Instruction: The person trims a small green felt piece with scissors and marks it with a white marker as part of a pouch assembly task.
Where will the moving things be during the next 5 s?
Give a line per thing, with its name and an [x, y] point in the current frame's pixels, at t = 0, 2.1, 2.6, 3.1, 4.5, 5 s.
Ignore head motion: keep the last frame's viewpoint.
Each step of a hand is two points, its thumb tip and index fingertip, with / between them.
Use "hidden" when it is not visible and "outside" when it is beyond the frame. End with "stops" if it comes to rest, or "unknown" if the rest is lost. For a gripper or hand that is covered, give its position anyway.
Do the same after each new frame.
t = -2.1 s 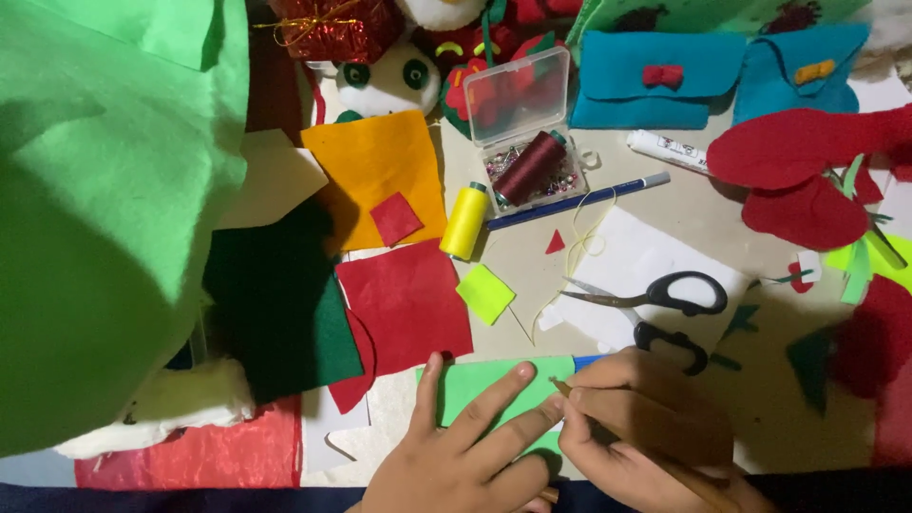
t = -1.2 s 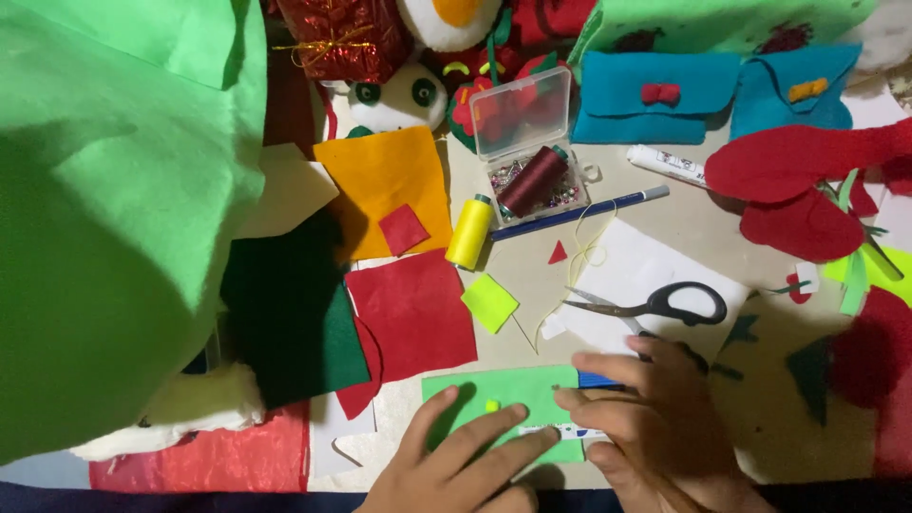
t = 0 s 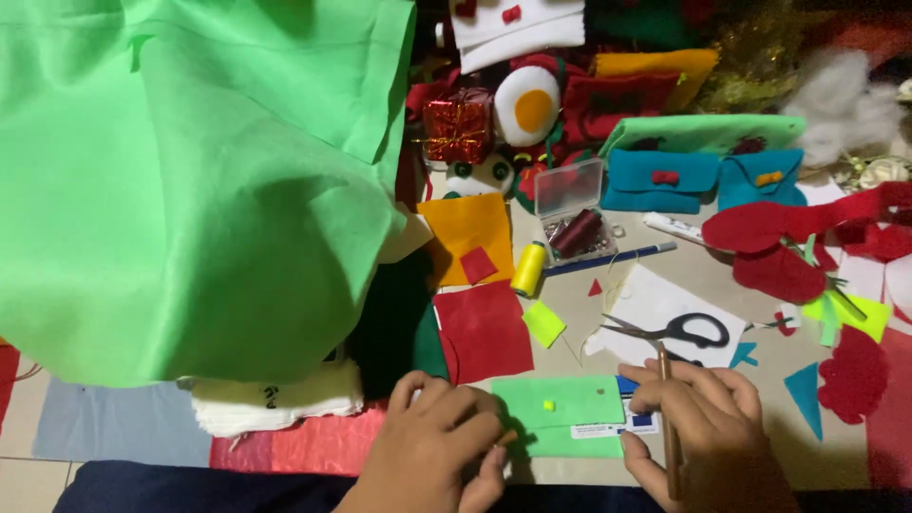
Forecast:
brown pencil: [670, 425] hidden hidden [472, 321] stops
left hand: [497, 455]/[502, 438] [514, 449]/[505, 482] unknown

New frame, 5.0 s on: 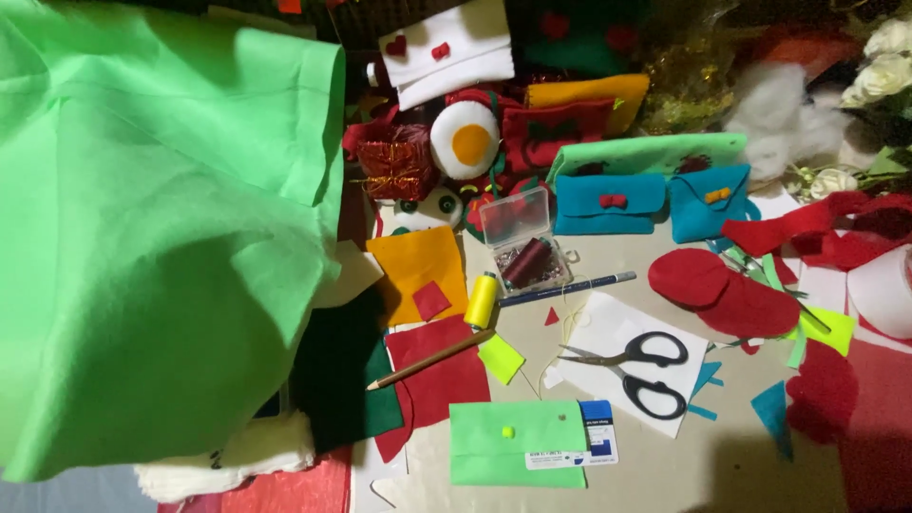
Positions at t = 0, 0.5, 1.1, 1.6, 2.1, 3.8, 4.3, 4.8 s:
white marker: hidden [690, 430] [618, 438] [614, 445] [613, 445] hidden [631, 433] [591, 479]
black marker cap: hidden hidden hidden hidden hidden hidden [428, 420] [439, 439]
blue and white card: [589, 437] [589, 437] [589, 437] [589, 437] [589, 437] [589, 437] [593, 426] [599, 497]
light green felt pouch with yellow button: [517, 443] [517, 443] [517, 443] [517, 443] [517, 443] [517, 443] [515, 423] [520, 428]
right hand: [821, 425]/[821, 403] [628, 435]/[630, 397] [579, 427]/[571, 404] [589, 443]/[576, 414] [584, 447]/[575, 414] [671, 424]/[639, 402] [596, 467]/[604, 410] outside/[640, 511]

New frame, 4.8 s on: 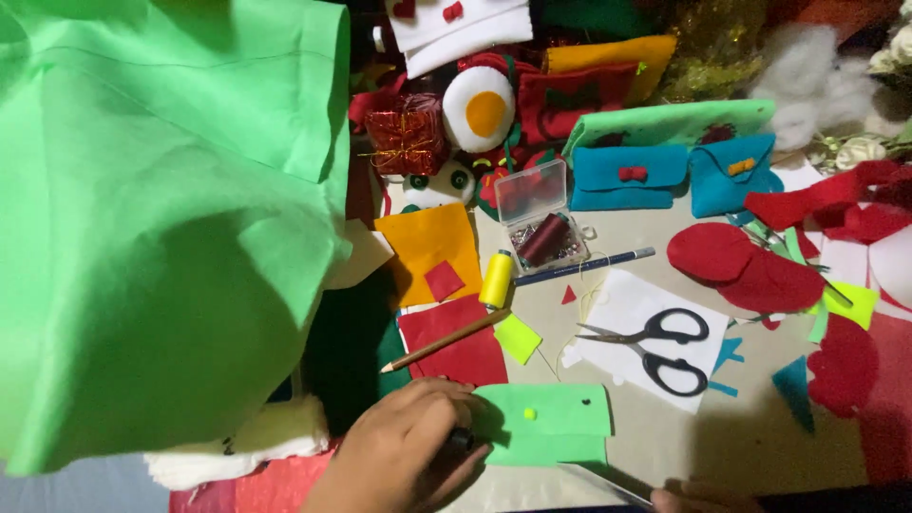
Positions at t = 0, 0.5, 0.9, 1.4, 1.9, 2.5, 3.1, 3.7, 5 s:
white marker: [611, 475] outside outside [541, 501] [548, 491] [561, 461] [552, 453] stops
black marker cap: [457, 443] [437, 396] [447, 422] [450, 423] [446, 419] [448, 410] [452, 419] stops
blue and white card: [610, 484] [495, 512] [471, 505] [461, 477] [461, 461] [461, 439] stops
left hand: [482, 453]/[472, 428] [483, 436]/[441, 408] [481, 512]/[453, 429] [455, 485]/[448, 426] [479, 454]/[451, 427] [476, 442]/[454, 409] stops
right hand: outside/[655, 501] outside [504, 508]/outside [525, 485]/[506, 471] [521, 476]/[524, 472] [503, 442]/[511, 419] [515, 445]/[511, 415] [507, 435]/[504, 409] [505, 437]/[503, 410]

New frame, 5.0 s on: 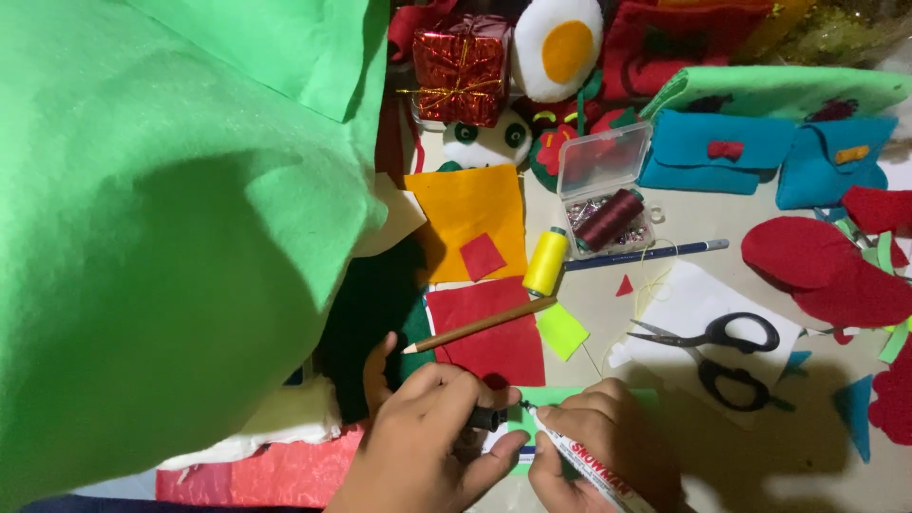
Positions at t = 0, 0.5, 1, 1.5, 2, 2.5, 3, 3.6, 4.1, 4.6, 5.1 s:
white marker: [589, 465] [586, 463] [616, 479] [642, 506] [638, 504] outside outside [605, 512] [602, 512] [600, 512] hidden
black marker cap: [483, 419] [478, 414] [471, 438] [465, 464] outside [518, 504] [514, 498] [514, 496] [514, 497] [515, 497] [504, 499]
left hand: [516, 448]/[492, 413] [514, 445]/[491, 409] [504, 482]/[475, 438] [517, 492]/[481, 454] [532, 503]/[511, 510] [529, 494]/[530, 467] [529, 499]/[530, 468] [529, 499]/[530, 467] [531, 496]/[528, 470] [531, 496]/[528, 470] [529, 501]/[526, 482]
right hand: [539, 441]/[544, 414] [557, 452]/[557, 420] outside/[575, 493] [602, 489]/[619, 468] [605, 490]/[622, 464] [566, 480]/[573, 480] [563, 482]/[575, 490] [567, 483]/[576, 486] [563, 478]/[574, 482] [567, 479]/[578, 489] [700, 487]/[691, 453]

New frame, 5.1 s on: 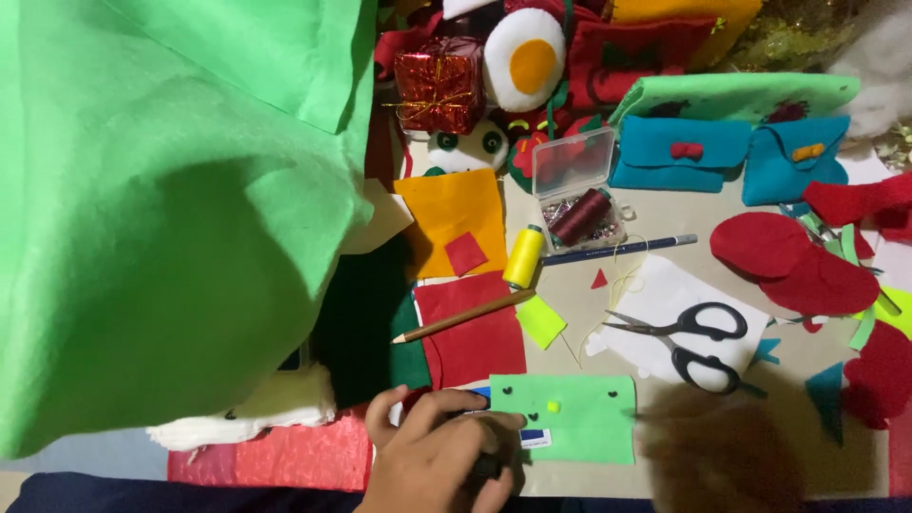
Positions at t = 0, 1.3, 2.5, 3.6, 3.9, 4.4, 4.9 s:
white marker: hidden [685, 487] [685, 507] outside outside outside [712, 510]
black marker cap: [487, 467] [541, 464] [555, 469] outside outside outside outside
blue and white card: [496, 419] [648, 470] [655, 437] [679, 492] [679, 494] [673, 455] [666, 422]
light green felt pouch with yellow button: [561, 418] [575, 426] [573, 414] [575, 433] [576, 438] [571, 424] [561, 421]
left hand: [511, 470]/[508, 451] [564, 474]/[547, 465] [569, 470]/[564, 460] [572, 510]/[566, 492] outside outside/[576, 499] [594, 497]/[569, 490]
right hand: [670, 456]/[662, 426] outside/[660, 499] [652, 484]/[643, 469] [644, 510]/[632, 488] [644, 505]/[638, 486] [640, 492]/[629, 469] [665, 501]/[663, 463]

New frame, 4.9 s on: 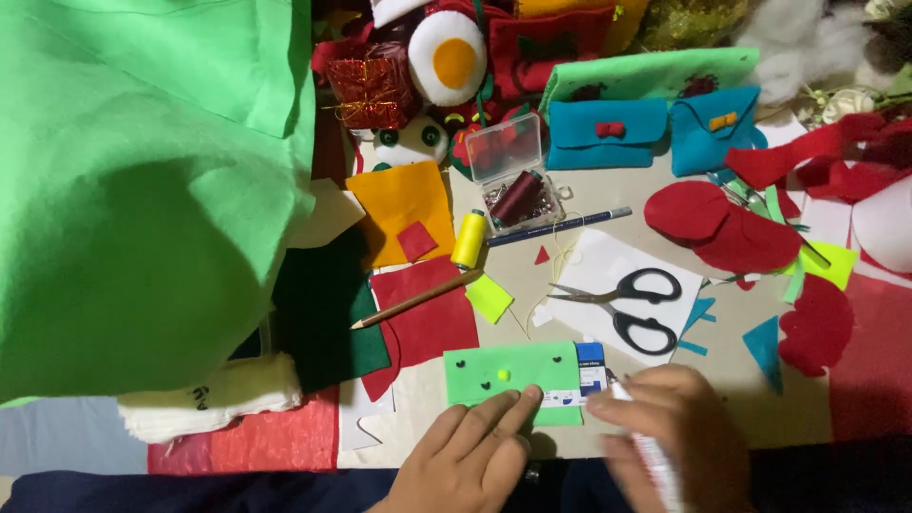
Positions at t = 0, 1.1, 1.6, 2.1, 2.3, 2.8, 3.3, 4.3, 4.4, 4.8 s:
white marker: [650, 449] [606, 439] [611, 439] [608, 442] [605, 442] [607, 445] [678, 409] [594, 383] [595, 383] [603, 385]
black marker cap: [530, 476] [530, 464] [531, 464] [532, 464] [531, 462] [533, 463] [523, 491] [475, 377] stops
left hand: [540, 446]/[515, 440] [523, 437]/[512, 436] [524, 436]/[513, 436] [526, 438]/[515, 435] [525, 437]/[516, 431] [522, 439]/[518, 430] [539, 460]/[516, 455] [505, 390]/[489, 359] stops
right hand: [612, 448]/[602, 408] [556, 405]/[558, 404] [560, 408]/[562, 403] [557, 407]/[559, 400] [555, 403]/[557, 402] [556, 409]/[557, 405] [620, 379]/[645, 351] [534, 376]/[533, 360] [534, 374]/[532, 360] [541, 375]/[541, 359]

